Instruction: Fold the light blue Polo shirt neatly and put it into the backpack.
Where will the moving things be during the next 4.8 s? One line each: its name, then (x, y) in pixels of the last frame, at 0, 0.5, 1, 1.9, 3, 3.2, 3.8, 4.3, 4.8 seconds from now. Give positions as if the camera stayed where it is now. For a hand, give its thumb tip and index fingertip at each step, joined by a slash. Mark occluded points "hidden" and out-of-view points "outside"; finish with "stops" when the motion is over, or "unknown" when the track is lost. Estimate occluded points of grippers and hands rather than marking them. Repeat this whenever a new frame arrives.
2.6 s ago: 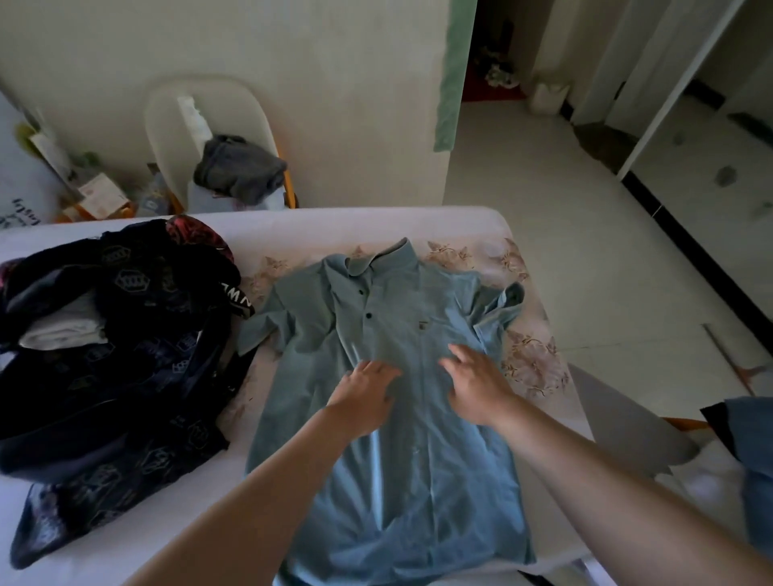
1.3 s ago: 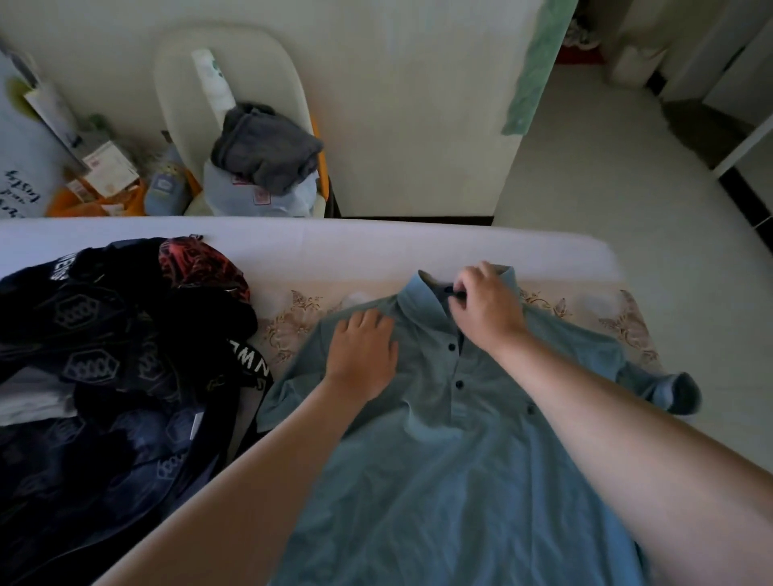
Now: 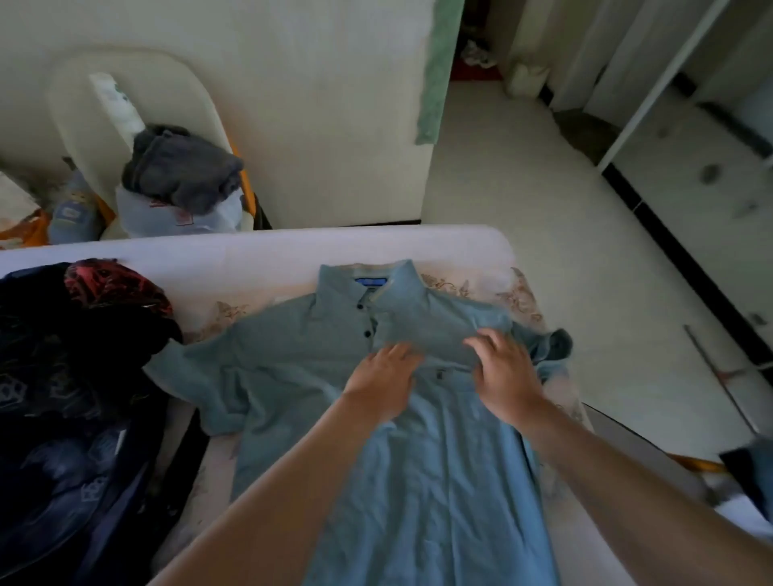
light blue polo shirt: (417, 441) (405, 419) (405, 384) (419, 457) (340, 445) (327, 448) (354, 443) (366, 454) (357, 449)
left hand: (412, 374)/(423, 351) (504, 395)/(512, 372) (557, 369)/(585, 372) (435, 347)/(435, 324) (170, 377)/(167, 343) (138, 376)/(136, 327) (276, 378)/(288, 376) (273, 413)/(277, 404) (263, 409)/(257, 407)
right hand: (482, 368)/(469, 348) (562, 392)/(580, 415) (556, 427)/(568, 436) (481, 413)/(473, 382) (220, 359)/(205, 326) (196, 356)/(194, 359) (344, 339)/(339, 333) (339, 372)/(323, 375) (288, 313)/(286, 313)

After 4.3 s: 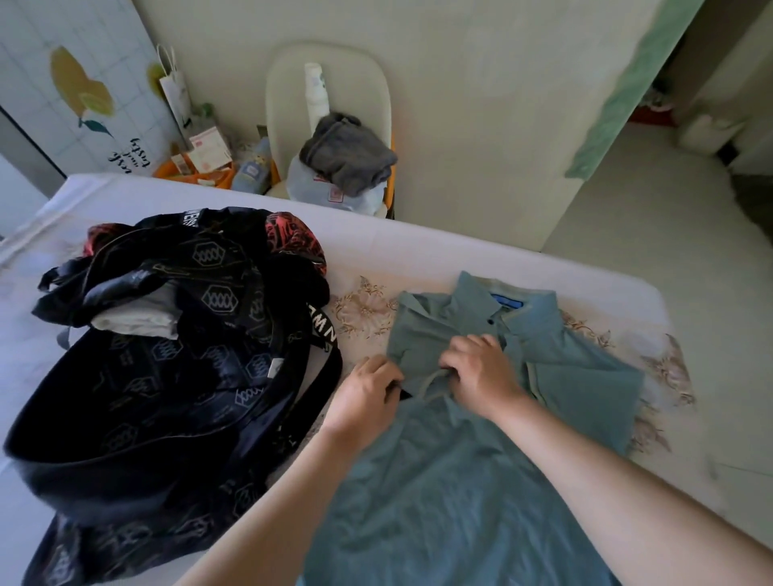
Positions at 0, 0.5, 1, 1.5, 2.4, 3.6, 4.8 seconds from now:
light blue polo shirt: (471, 465) (459, 457) (454, 443) (461, 445) (466, 518) (525, 509) (538, 522)
left hand: (393, 392)/(398, 384) (381, 384)/(374, 380) (345, 365)/(343, 363) (406, 392)/(391, 344) outside (558, 444)/(572, 428) outside
right hand: (459, 377)/(442, 374) (423, 305)/(419, 305) (420, 281)/(424, 260) (416, 347)/(434, 323) outside (721, 494)/(703, 473) outside

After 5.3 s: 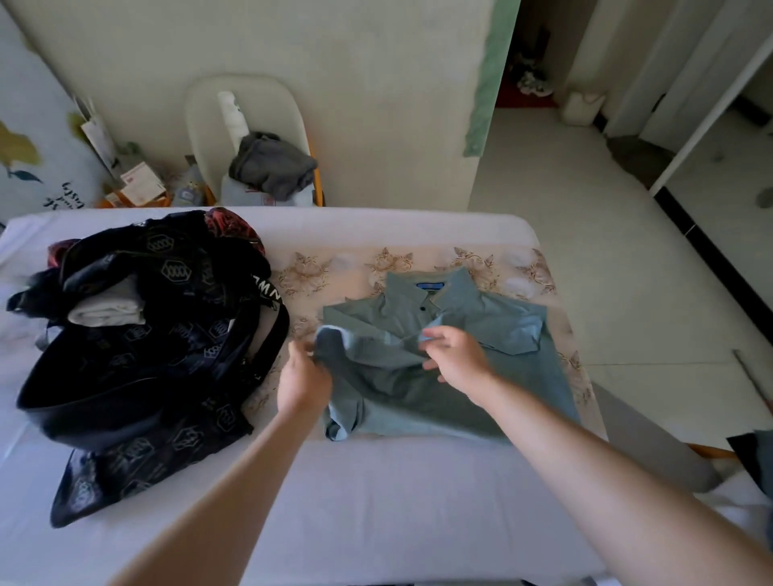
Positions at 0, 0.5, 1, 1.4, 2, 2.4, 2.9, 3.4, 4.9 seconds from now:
light blue polo shirt: (435, 377) (433, 376) (423, 356) (427, 369) (438, 355) (433, 363) (416, 377) (418, 396) (409, 379)
left hand: (313, 360)/(313, 348) (350, 344)/(351, 326) (341, 267)/(336, 264) (342, 319)/(342, 297) (352, 439)/(336, 433) (287, 420)/(290, 424) (270, 447)/(273, 429) (399, 355)/(420, 334) (480, 426)/(480, 399)
right hand: (428, 344)/(420, 332) (422, 338)/(418, 310) (443, 275)/(446, 276) (424, 329)/(406, 307) (400, 422)/(382, 402) (416, 436)/(395, 415) (412, 450)/(393, 449) (513, 395)/(489, 357) (546, 427)/(553, 431)

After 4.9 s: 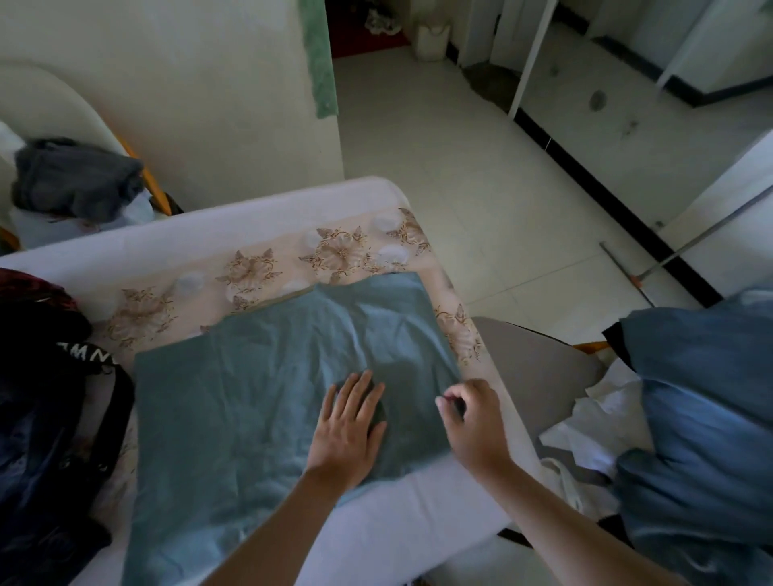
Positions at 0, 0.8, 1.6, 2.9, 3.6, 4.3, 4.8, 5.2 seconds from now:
light blue polo shirt: (290, 405) (299, 405) (297, 372) (266, 430) (251, 426) (255, 436) (267, 431) (313, 405)
left hand: (380, 424)/(376, 392) (407, 406)/(402, 379) (389, 356)/(405, 344) (236, 355)/(222, 327) (292, 460)/(280, 464) (196, 532)/(168, 512) (213, 483)/(213, 467) (348, 487)/(354, 442)
right hand: (443, 400)/(450, 401) (467, 411)/(482, 388) (436, 403)/(446, 403) (327, 330)/(334, 315) (331, 485)/(340, 456) (335, 479)/(327, 468) (298, 477)/(274, 439) (359, 418)/(368, 392)

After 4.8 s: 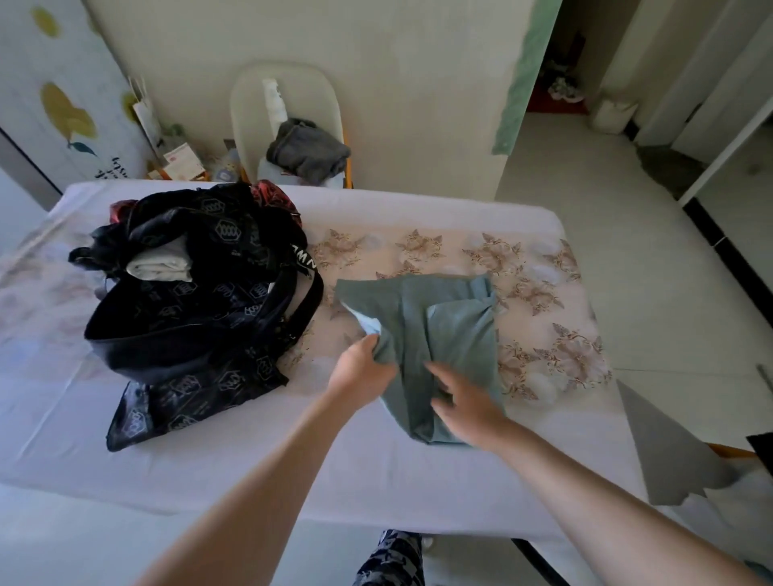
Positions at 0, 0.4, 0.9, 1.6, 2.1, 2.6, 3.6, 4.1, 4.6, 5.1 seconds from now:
light blue polo shirt: (429, 350) (459, 353) (455, 364) (446, 358) (446, 357) (447, 355) (447, 348) (448, 359) (441, 351) (456, 368)
left hand: (388, 365)/(390, 355) (476, 421)/(486, 393) (424, 312)/(440, 298) (406, 286)/(410, 291) (399, 294)/(403, 295) (397, 284)/(404, 284) (433, 423)/(436, 412) (427, 363)/(429, 353) (441, 417)/(440, 358) (429, 363)/(429, 350)
right hand: (435, 398)/(424, 364) (492, 380)/(501, 367) (469, 309)/(496, 298) (449, 307)/(456, 288) (450, 315)/(459, 295) (453, 319)/(455, 296) (474, 454)/(476, 404) (471, 366)/(481, 375) (447, 397)/(454, 360) (485, 374)/(492, 374)

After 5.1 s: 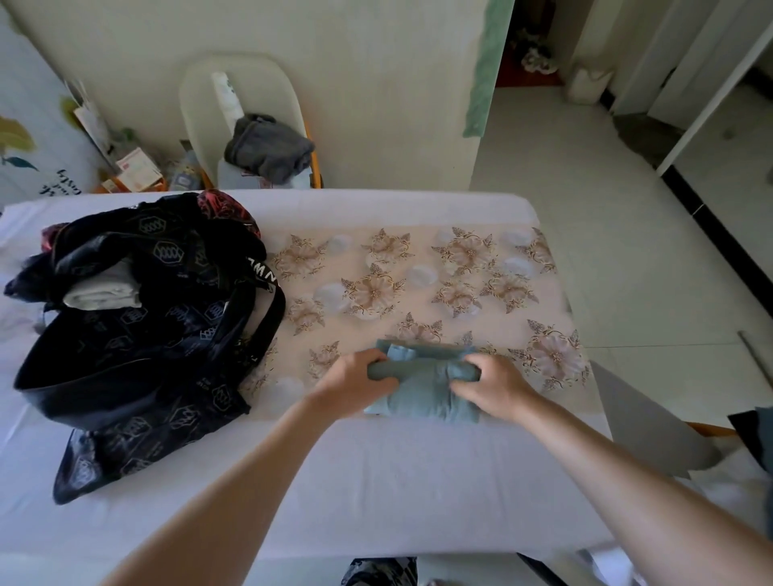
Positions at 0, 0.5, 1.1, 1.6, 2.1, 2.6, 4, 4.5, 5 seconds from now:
light blue polo shirt: (423, 383) (422, 369) (416, 370) (423, 380) (407, 401) (242, 343) (98, 325) stops
black patterned backpack: (145, 332) (145, 332) (145, 332) (145, 332) (145, 332) (145, 332) (149, 323) (160, 320) (141, 312)
left hand: (394, 380)/(393, 365) (421, 369)/(419, 338) (409, 339)/(376, 329) (394, 373)/(408, 351) (396, 411)/(399, 384) (212, 337)/(213, 307) (94, 249)/(126, 244) (98, 225)/(136, 198) (102, 219)/(131, 196)
right hand: (453, 386)/(460, 385) (430, 354)/(434, 330) (433, 363)/(440, 332) (433, 392)/(431, 350) (404, 423)/(413, 374) (239, 337)/(229, 306) (194, 220)/(181, 213) (138, 287)/(160, 258) (125, 286)/(165, 260)

